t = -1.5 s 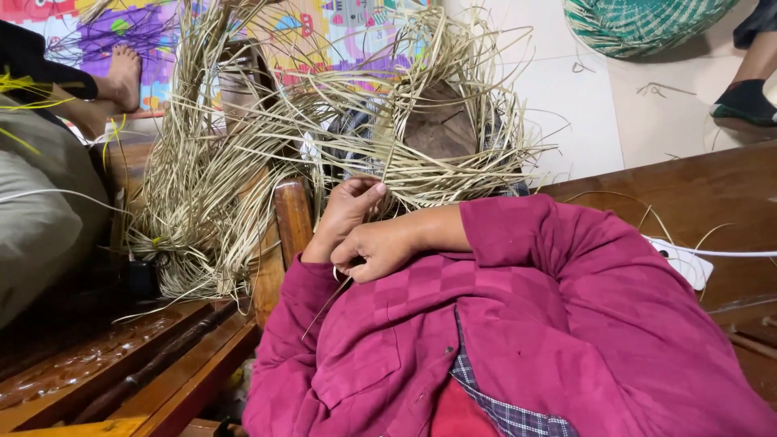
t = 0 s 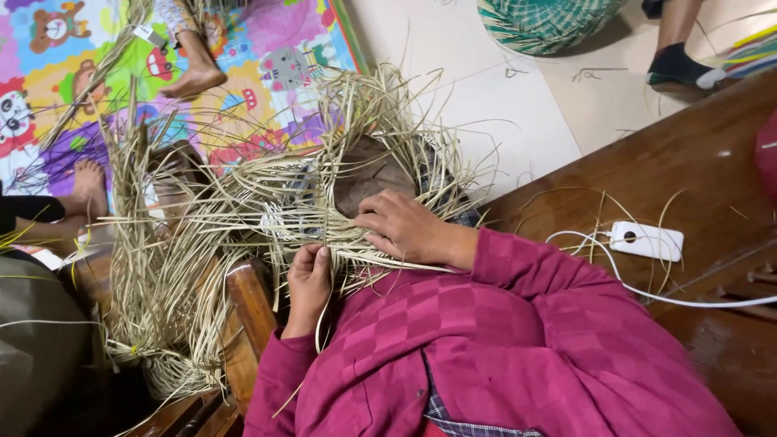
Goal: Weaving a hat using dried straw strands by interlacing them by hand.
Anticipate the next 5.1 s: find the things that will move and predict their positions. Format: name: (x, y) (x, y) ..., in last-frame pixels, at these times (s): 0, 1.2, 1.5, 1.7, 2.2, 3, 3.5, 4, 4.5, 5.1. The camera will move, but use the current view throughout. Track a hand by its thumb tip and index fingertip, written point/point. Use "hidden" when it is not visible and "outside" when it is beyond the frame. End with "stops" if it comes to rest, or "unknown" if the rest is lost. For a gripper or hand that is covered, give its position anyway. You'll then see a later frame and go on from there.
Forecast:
partly woven straw hat: (364, 194) (364, 185) (368, 190) (369, 186) (361, 183) (349, 194) (343, 189) (349, 199) (340, 205) (348, 193)
left hand: (324, 246)/(328, 245) (327, 244)/(332, 243) (337, 248)/(340, 245) (340, 248)/(343, 244) (341, 247)/(347, 241) (348, 242)/(358, 241) (350, 243)/(357, 235) (347, 240)/(353, 233) stops
right hand: (368, 235)/(357, 218) (356, 234)/(350, 225) (347, 232)/(350, 226) (352, 229)/(350, 220) (351, 238)/(340, 230) (339, 246)/(341, 242) (328, 248)/(326, 237) (339, 252)/(344, 247) (308, 256)/(311, 252) (335, 230)/(331, 229)

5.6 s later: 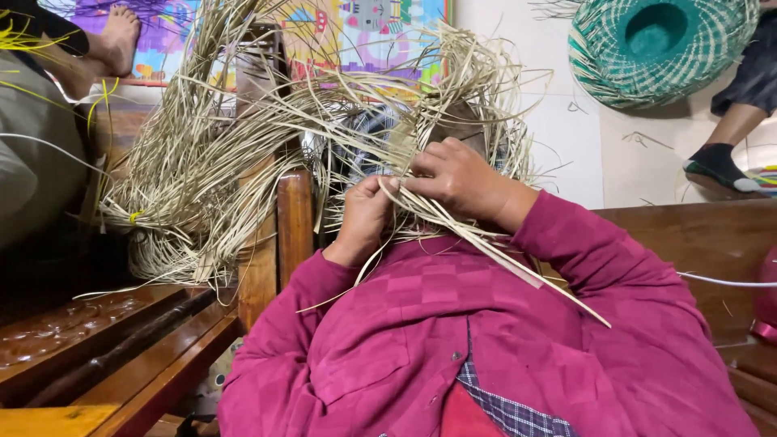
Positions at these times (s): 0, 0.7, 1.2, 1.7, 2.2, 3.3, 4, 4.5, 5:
partly woven straw hat: (431, 143) (438, 142) (437, 150) (433, 151) (434, 148) (437, 150) (437, 149) (437, 152) (449, 153)
left hand: (396, 181)/(397, 183) (403, 183)/(402, 186) (404, 180)/(402, 189) (400, 182)/(402, 188) (402, 188)/(409, 191) (407, 181)/(409, 198) (407, 175)/(409, 196) (403, 182)/(407, 196) (398, 188)/(400, 183)
right hand: (412, 180)/(404, 182) (382, 152)/(376, 145) (435, 187)/(422, 188) (416, 205)/(408, 202) (391, 177)/(396, 170) (421, 201)/(422, 195) (417, 188)/(425, 180) (426, 164)/(435, 158) (396, 171)/(405, 169)

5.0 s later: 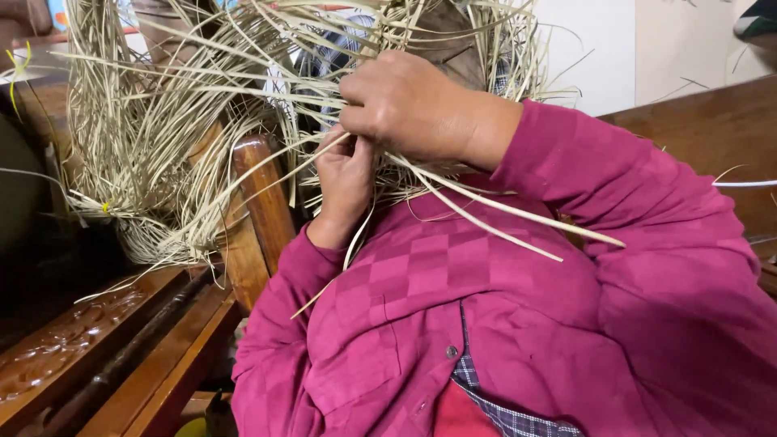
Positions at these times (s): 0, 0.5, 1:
right hand: (354, 121)/(364, 116) (393, 104)/(385, 111) (360, 125)/(370, 113)

